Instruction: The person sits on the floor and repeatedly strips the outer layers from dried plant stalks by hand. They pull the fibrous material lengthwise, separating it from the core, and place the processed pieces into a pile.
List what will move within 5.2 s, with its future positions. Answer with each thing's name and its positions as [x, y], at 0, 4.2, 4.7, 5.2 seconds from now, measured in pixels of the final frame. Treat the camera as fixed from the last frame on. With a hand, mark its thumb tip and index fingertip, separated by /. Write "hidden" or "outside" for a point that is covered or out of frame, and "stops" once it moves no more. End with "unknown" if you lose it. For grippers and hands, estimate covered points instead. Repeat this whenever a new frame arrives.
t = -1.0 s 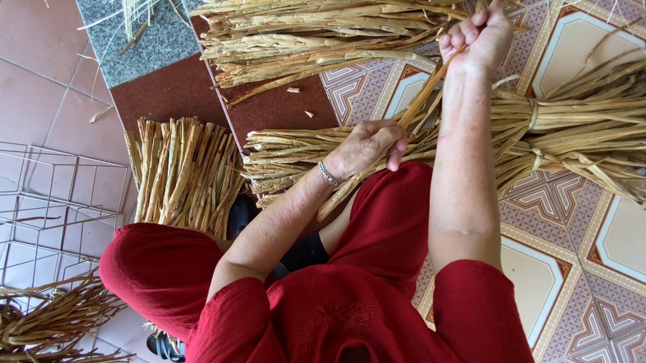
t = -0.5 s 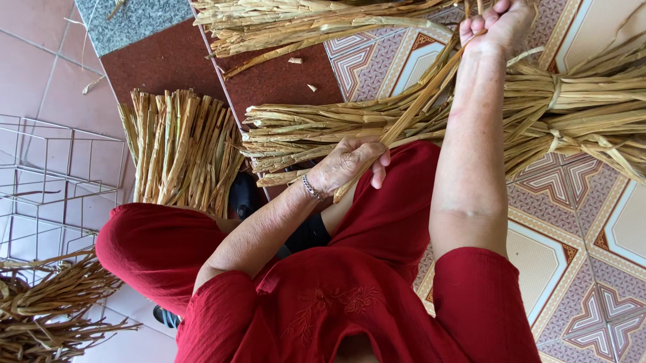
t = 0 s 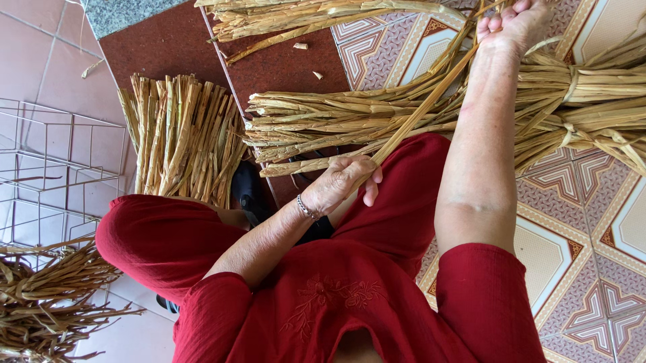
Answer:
dried tan stalk: hidden hidden [394, 23] [380, 18]
left hand: [370, 163]/[377, 180] [353, 99]/[355, 90] [335, 74]/[336, 65] [346, 85]/[343, 72]

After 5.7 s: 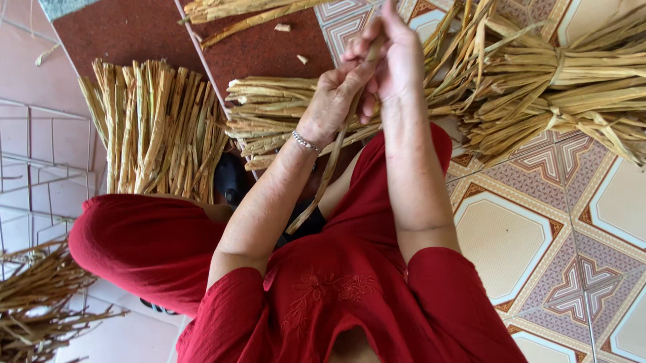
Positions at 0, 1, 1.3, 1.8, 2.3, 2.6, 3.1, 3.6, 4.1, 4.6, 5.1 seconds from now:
dried tan stalk: [367, 69] [381, 112] [354, 93] [359, 146] [354, 160] [356, 155] [363, 161] [369, 167] [369, 158] [393, 151] [396, 154]
left hand: [365, 64]/[375, 85] [351, 162]/[356, 178] [335, 141]/[339, 157] [308, 175]/[304, 146] [280, 181]/[271, 157] [283, 172]/[281, 165] [279, 170]/[277, 156] [285, 169]/[280, 163] [299, 187]/[288, 174] [311, 190]/[313, 190] [330, 195]/[323, 169]
right hand: [394, 3]/[375, 34] [419, 40]/[419, 55] [369, 89]/[356, 96] [339, 154]/[343, 142] [338, 170]/[333, 157] [343, 155]/[345, 157] [339, 172]/[337, 163] [335, 175]/[331, 167] [337, 168]/[328, 160] [341, 164]/[338, 165] [339, 169]/[337, 169]

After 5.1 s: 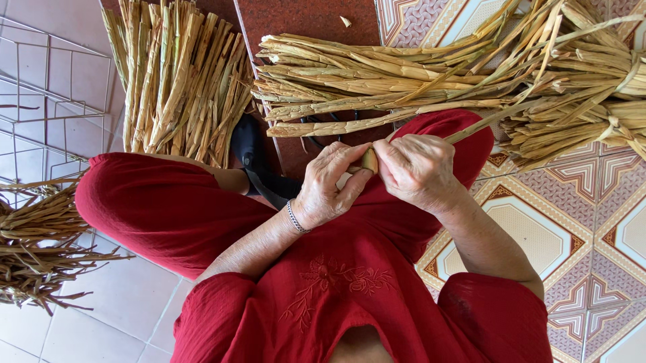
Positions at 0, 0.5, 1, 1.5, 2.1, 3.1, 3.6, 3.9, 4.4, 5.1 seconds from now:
dried tan stalk: [454, 138] [455, 120] [400, 66] [452, 82] [450, 79] [448, 73] [456, 98] [455, 104] [463, 99] outside
left hand: [369, 173]/[368, 144] [354, 148]/[358, 141] [356, 157]/[365, 138] [356, 159]/[362, 139] [377, 162]/[389, 136] [440, 88]/[439, 97] [438, 121]/[431, 140] [424, 144]/[421, 163] [392, 175]/[397, 187] outside
right hand: [383, 145]/[382, 145] [375, 140]/[381, 138] [416, 96]/[408, 73] [467, 66]/[465, 69] [464, 67]/[458, 73] [448, 72]/[444, 70] [486, 60]/[469, 60] [498, 58]/[481, 59] [507, 56]/[491, 59] outside

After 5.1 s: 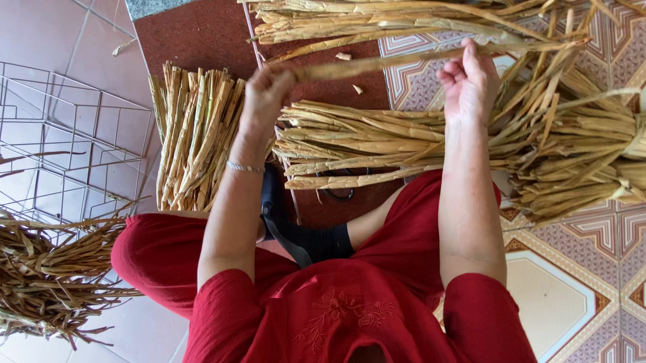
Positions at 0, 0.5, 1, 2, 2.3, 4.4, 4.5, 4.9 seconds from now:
dried yellowish stalk: hidden hidden hidden [395, 152] [402, 144] [443, 163] [444, 155] [434, 113]
left hand: [291, 78]/[294, 73] [342, 113]/[343, 106] [372, 134]/[373, 132] [382, 152]/[389, 151] [404, 132]/[411, 148] [372, 231]/[375, 246] [369, 231]/[375, 243] [321, 151]/[316, 152]
right hand: [471, 46]/[467, 42] [454, 46]/[443, 45] [459, 105]/[455, 101] [423, 109]/[405, 112] [422, 107]/[408, 116] unknown

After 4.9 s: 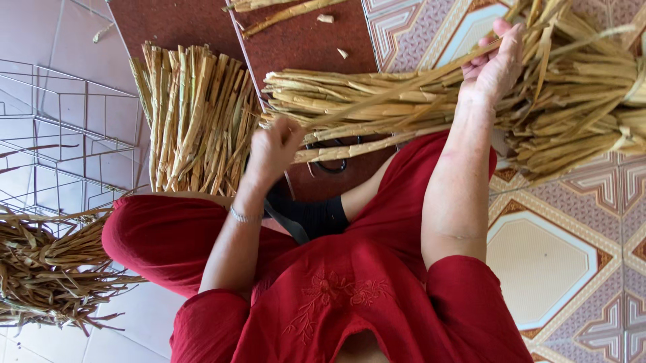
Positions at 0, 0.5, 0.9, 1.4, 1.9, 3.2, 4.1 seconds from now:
wide flat golden stalk: hidden hidden hidden hidden [413, 80] [436, 99] [432, 116]
left hand: [301, 130]/[296, 131] [254, 17]/outside [358, 94]/[360, 86] [353, 87]/[351, 85] [311, 123]/[314, 114] [420, 124]/[417, 144] [377, 181]/[375, 194]
right hand: [522, 29]/[499, 26] outside outside [475, 60]/[472, 59] [420, 66]/[395, 73] [459, 64]/[444, 68] [473, 67]/[462, 68]

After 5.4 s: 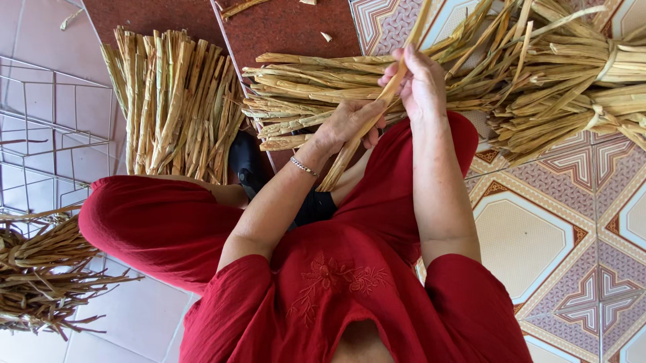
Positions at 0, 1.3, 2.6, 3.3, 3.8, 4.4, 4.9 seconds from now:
wide flat golden stalk: [397, 78] [414, 79] [422, 88] [422, 80] [416, 91] [424, 1] outside
left hand: [382, 102]/[382, 124] [398, 99]/[395, 118] [340, 180]/[345, 181] [294, 215]/[295, 220] [259, 242]/[263, 239] [208, 76]/[207, 60] [267, 27]/[267, 15]
right hand: [413, 44]/[396, 53] [436, 44]/[417, 58] [453, 49]/[435, 52] [471, 22]/[456, 24] [490, 17]/[478, 18] outside outside

